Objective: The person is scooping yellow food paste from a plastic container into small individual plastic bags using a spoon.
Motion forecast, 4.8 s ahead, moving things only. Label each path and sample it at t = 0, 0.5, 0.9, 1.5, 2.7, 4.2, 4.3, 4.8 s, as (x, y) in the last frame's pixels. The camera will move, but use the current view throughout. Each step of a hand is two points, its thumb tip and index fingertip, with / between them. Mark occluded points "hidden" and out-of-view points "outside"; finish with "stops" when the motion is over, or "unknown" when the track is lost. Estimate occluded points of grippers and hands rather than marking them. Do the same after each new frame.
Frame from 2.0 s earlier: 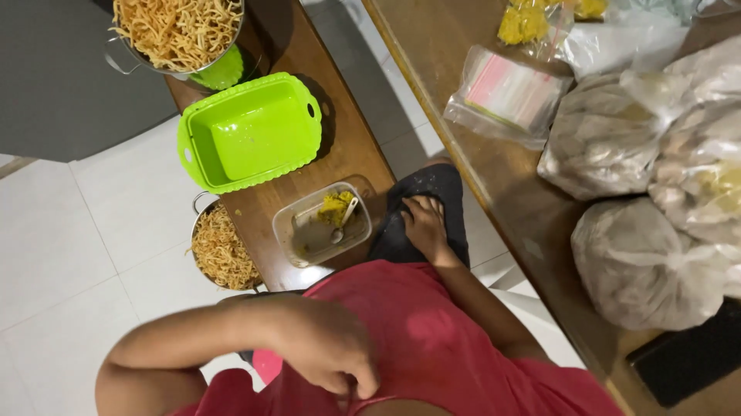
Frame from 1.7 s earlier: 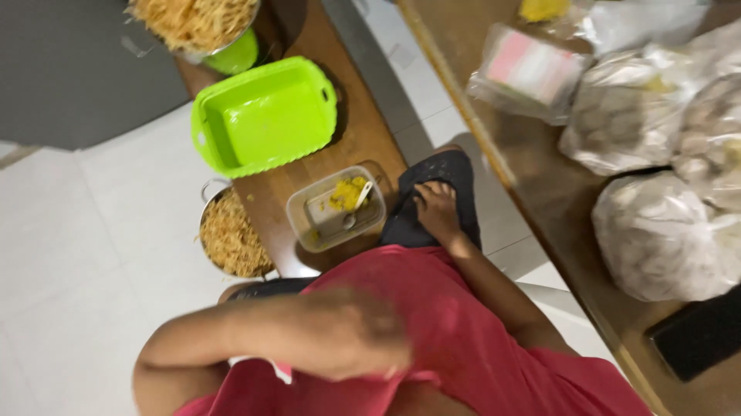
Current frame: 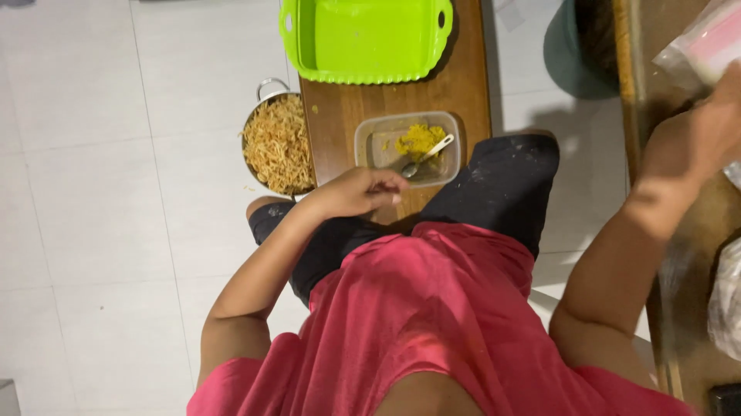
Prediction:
pack of small zip bags: (709, 44) (685, 86) (677, 98) (669, 109) (677, 118) (726, 70) (732, 63) (698, 85)
small clear zip bag: hidden hidden hidden hidden (702, 125) (726, 137) (724, 133) (715, 166)
left hand: (400, 202)/(408, 191) (647, 126)/(673, 98) (676, 110)/(685, 106) (674, 109)/(692, 108) (673, 124)/(704, 102) (693, 118)/(740, 88) (704, 125)/(733, 93) outside
right hand: (721, 87)/(711, 100) (702, 127)/(675, 113) (677, 131)/(678, 124) (666, 123)/(665, 130) (658, 128)/(668, 135) (699, 133)/outside (677, 144)/(728, 124) (696, 166)/(728, 157)

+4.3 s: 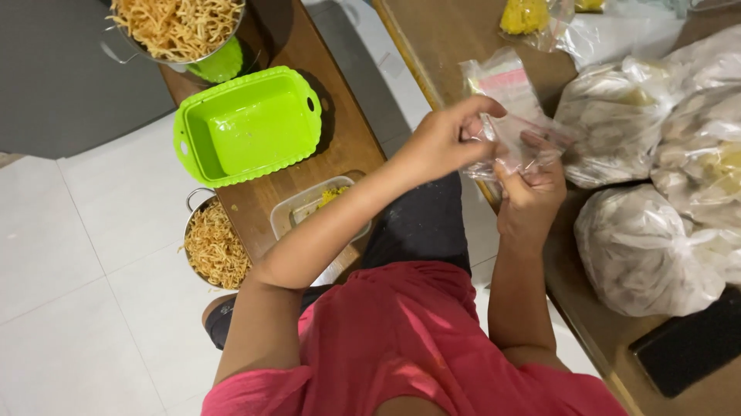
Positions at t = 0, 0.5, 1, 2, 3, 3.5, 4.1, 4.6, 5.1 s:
pack of small zip bags: (504, 92) (502, 108) (506, 123) stops
small clear zip bag: (519, 148) (531, 171) (518, 173) (342, 216) (352, 233) (350, 223) (344, 232) (343, 236) (333, 243)
left hand: (497, 149)/(503, 121) (520, 43)/(511, 56) (527, 75)/(537, 81) (348, 234)/(346, 234) (349, 240)/(352, 238) (345, 242)/(345, 240) (336, 238)/(336, 242) (340, 254)/(337, 257) (341, 261)/(345, 262)
right hand: (497, 163)/(523, 137) (516, 177)/(540, 160) (497, 188)/(528, 162) (352, 227)/(353, 225) (358, 222)/(356, 230) (355, 225)/(356, 224) (356, 228)/(352, 228) (357, 242)/(354, 248) (350, 248)/(349, 255)

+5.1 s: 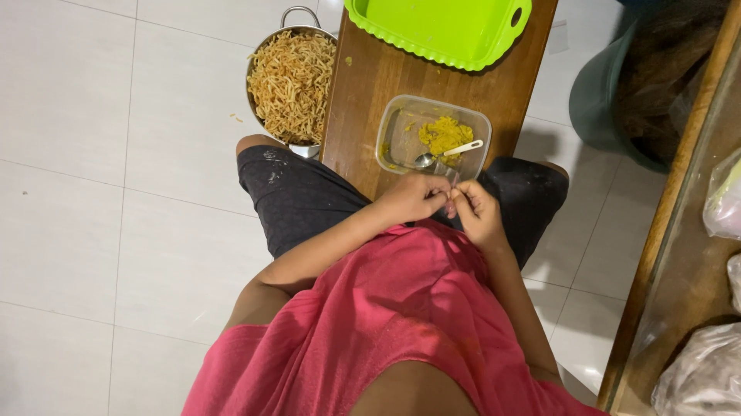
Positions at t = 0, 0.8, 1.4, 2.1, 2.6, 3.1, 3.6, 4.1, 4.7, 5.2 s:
small clear zip bag: (448, 177) (458, 175) (455, 190) (438, 214) (433, 213) (419, 191) (376, 170) stops
white-handled spoon: (449, 153) (449, 153) (449, 153) (449, 153) (449, 153) (449, 153) (441, 159) (411, 166) (460, 158) (431, 174)
left hand: (447, 200)/(448, 202) (450, 187)/(440, 183) (449, 208)/(472, 160) (444, 235)/(446, 215) (445, 230)/(449, 205) (432, 213)/(431, 195) (387, 181)/(381, 171) (382, 179)/(377, 166) (379, 171)/(371, 163) (381, 168)/(373, 161)
right hand: (455, 192)/(449, 198) (471, 186)/(463, 176) (451, 184)/(454, 178) (437, 214)/(442, 214) (435, 215)/(434, 213) (481, 166)/(476, 160) (469, 149)/(468, 152) (422, 173)/(428, 170) (473, 175)/(473, 176) (439, 181)/(441, 184)

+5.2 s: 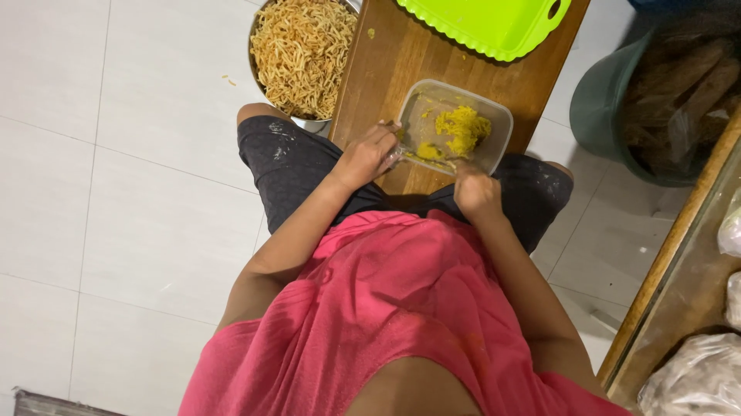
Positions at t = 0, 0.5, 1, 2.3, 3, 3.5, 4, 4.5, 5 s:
small clear zip bag: (396, 154) (395, 152) (394, 152) (395, 153) (395, 152) (395, 150) (398, 145) (427, 134) (461, 145)
white-handled spoon: (449, 163) (487, 150) (467, 139) (451, 141) (445, 154) (425, 152) (448, 153) (492, 157) (485, 158)
left hand: (403, 153)/(396, 145) (402, 152)/(394, 146) (400, 152)/(395, 145) (402, 151)/(396, 146) (402, 152)/(396, 146) (402, 154)/(398, 146) (411, 157)/(402, 135) (430, 152)/(431, 127) (467, 160)/(461, 142)
right hand: (456, 171)/(458, 174) (499, 168)/(502, 169) (476, 158)/(479, 148) (462, 161)/(462, 149) (458, 171)/(454, 160) (434, 164)/(430, 156) (461, 161)/(456, 155) (504, 163)/(497, 155) (478, 159)/(467, 158)

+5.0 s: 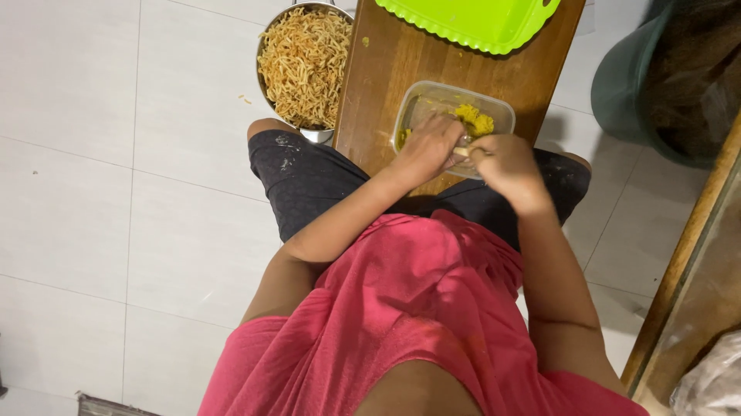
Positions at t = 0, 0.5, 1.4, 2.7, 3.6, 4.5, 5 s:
small clear zip bag: (459, 141) (449, 140) (395, 121) (386, 136) (392, 141) (428, 134) (454, 147)
white-handled spoon: (462, 150) (474, 147) (475, 153) (464, 146) (431, 156) (474, 149) (469, 151)
left hand: (466, 156)/(459, 138) (451, 151)/(450, 127) (413, 123)/(394, 107) (394, 150)/(390, 129) (400, 155)/(396, 132) (433, 149)/(433, 122) (454, 162)/(461, 133)
right hand: (474, 153)/(465, 153) (491, 155)/(487, 162) (482, 160)/(485, 168) (473, 157)/(478, 154) (443, 157)/(438, 153) (495, 158)/(488, 150) (485, 149)/(475, 150)

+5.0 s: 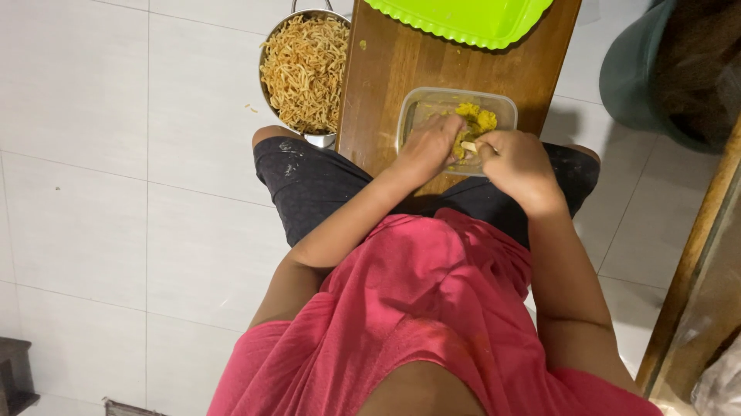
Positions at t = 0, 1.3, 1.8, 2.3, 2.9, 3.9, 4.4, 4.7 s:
small clear zip bag: (455, 143) (450, 142) (433, 139) (431, 136) (460, 148) (478, 148) (484, 152) (485, 154)
white-handled spoon: (468, 146) (474, 142) (505, 127) (491, 152) hidden (502, 165) stops
left hand: (456, 159)/(461, 129) (461, 153)/(456, 125) (456, 137)/(452, 125) (441, 110)/(457, 104) (478, 134)/(486, 129) (489, 126)/(492, 119) (499, 132)/(503, 122) (501, 133)/(505, 126)
right hand: (484, 144)/(475, 145) (491, 148)/(496, 163) (523, 131)/(513, 130) (500, 167)/(501, 153) (486, 150)/(494, 131) (511, 138)/(508, 137) stops

